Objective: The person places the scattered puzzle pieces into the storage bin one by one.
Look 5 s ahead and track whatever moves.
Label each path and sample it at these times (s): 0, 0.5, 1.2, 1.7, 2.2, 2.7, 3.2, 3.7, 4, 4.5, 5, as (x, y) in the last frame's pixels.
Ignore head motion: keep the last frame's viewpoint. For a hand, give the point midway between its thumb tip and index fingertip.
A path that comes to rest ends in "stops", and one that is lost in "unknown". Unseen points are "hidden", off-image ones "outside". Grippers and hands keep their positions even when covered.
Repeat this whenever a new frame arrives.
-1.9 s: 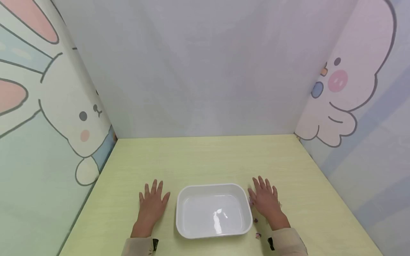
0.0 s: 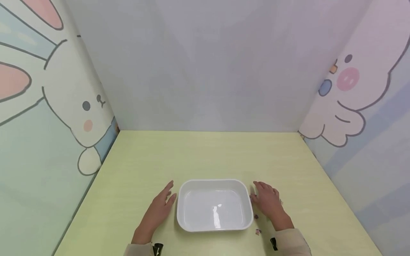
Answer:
large pink and purple puzzle piece: (252, 199) (252, 199) (254, 197) (253, 197) (254, 195) (255, 189) (254, 183) (249, 177) (243, 175) (232, 176) (219, 179)
left hand: (173, 190) (176, 194) (178, 196) stops
right hand: (255, 191) (254, 198) (252, 202) (252, 202) (254, 199) (254, 194) (254, 189) (249, 183) (243, 181) (232, 183) (219, 187)

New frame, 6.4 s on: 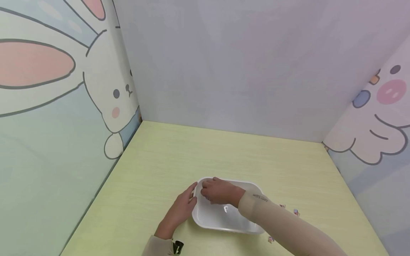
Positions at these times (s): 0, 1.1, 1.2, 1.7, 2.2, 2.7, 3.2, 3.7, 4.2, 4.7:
right hand: (209, 202) (209, 203) (209, 203) (210, 202) (212, 198) (222, 191) (241, 185) (266, 186) (276, 195) (282, 205)

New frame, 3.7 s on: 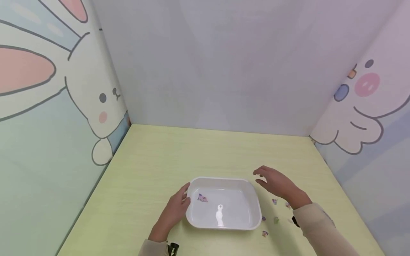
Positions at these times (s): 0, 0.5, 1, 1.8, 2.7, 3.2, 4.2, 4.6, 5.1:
small triangular purple puzzle piece: (275, 201) (275, 201) (275, 201) (275, 199) (275, 199) (276, 199) (275, 197) (274, 195) (271, 190)
right hand: (257, 182) (267, 190) (273, 199) (275, 204) (274, 205) (275, 205) (275, 202) (274, 201) (271, 195)

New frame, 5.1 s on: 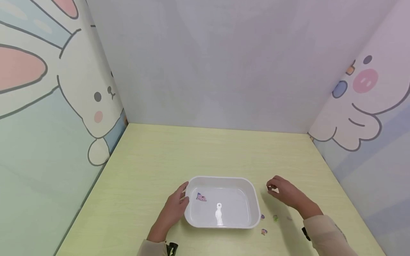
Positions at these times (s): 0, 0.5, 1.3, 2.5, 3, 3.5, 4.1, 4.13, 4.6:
small triangular purple puzzle piece: (270, 188) (267, 183) (253, 176) (225, 183) (220, 189) (217, 195) (215, 196) stops
right hand: (270, 194) (267, 188) (253, 183) (225, 189) (221, 195) (219, 201) (217, 203) stops

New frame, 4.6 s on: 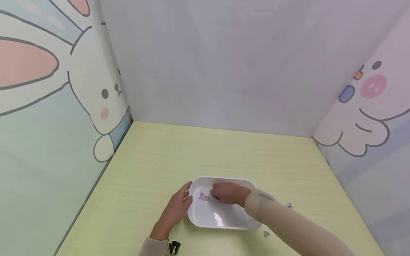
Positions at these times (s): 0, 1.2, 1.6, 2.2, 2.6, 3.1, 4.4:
right hand: (219, 202) (218, 202) (217, 201) (219, 193) (225, 184) (237, 180) (277, 190)

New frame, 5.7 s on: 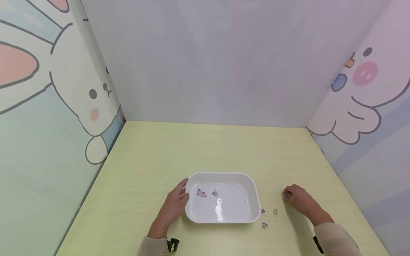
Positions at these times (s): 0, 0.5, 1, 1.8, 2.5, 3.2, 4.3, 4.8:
small blue and pink puzzle piece: (286, 196) (286, 195) (286, 195) (286, 193) (285, 186) (279, 178) (262, 170) (252, 171)
right hand: (287, 200) (286, 200) (287, 200) (286, 197) (285, 192) (279, 183) (263, 175) (252, 176)

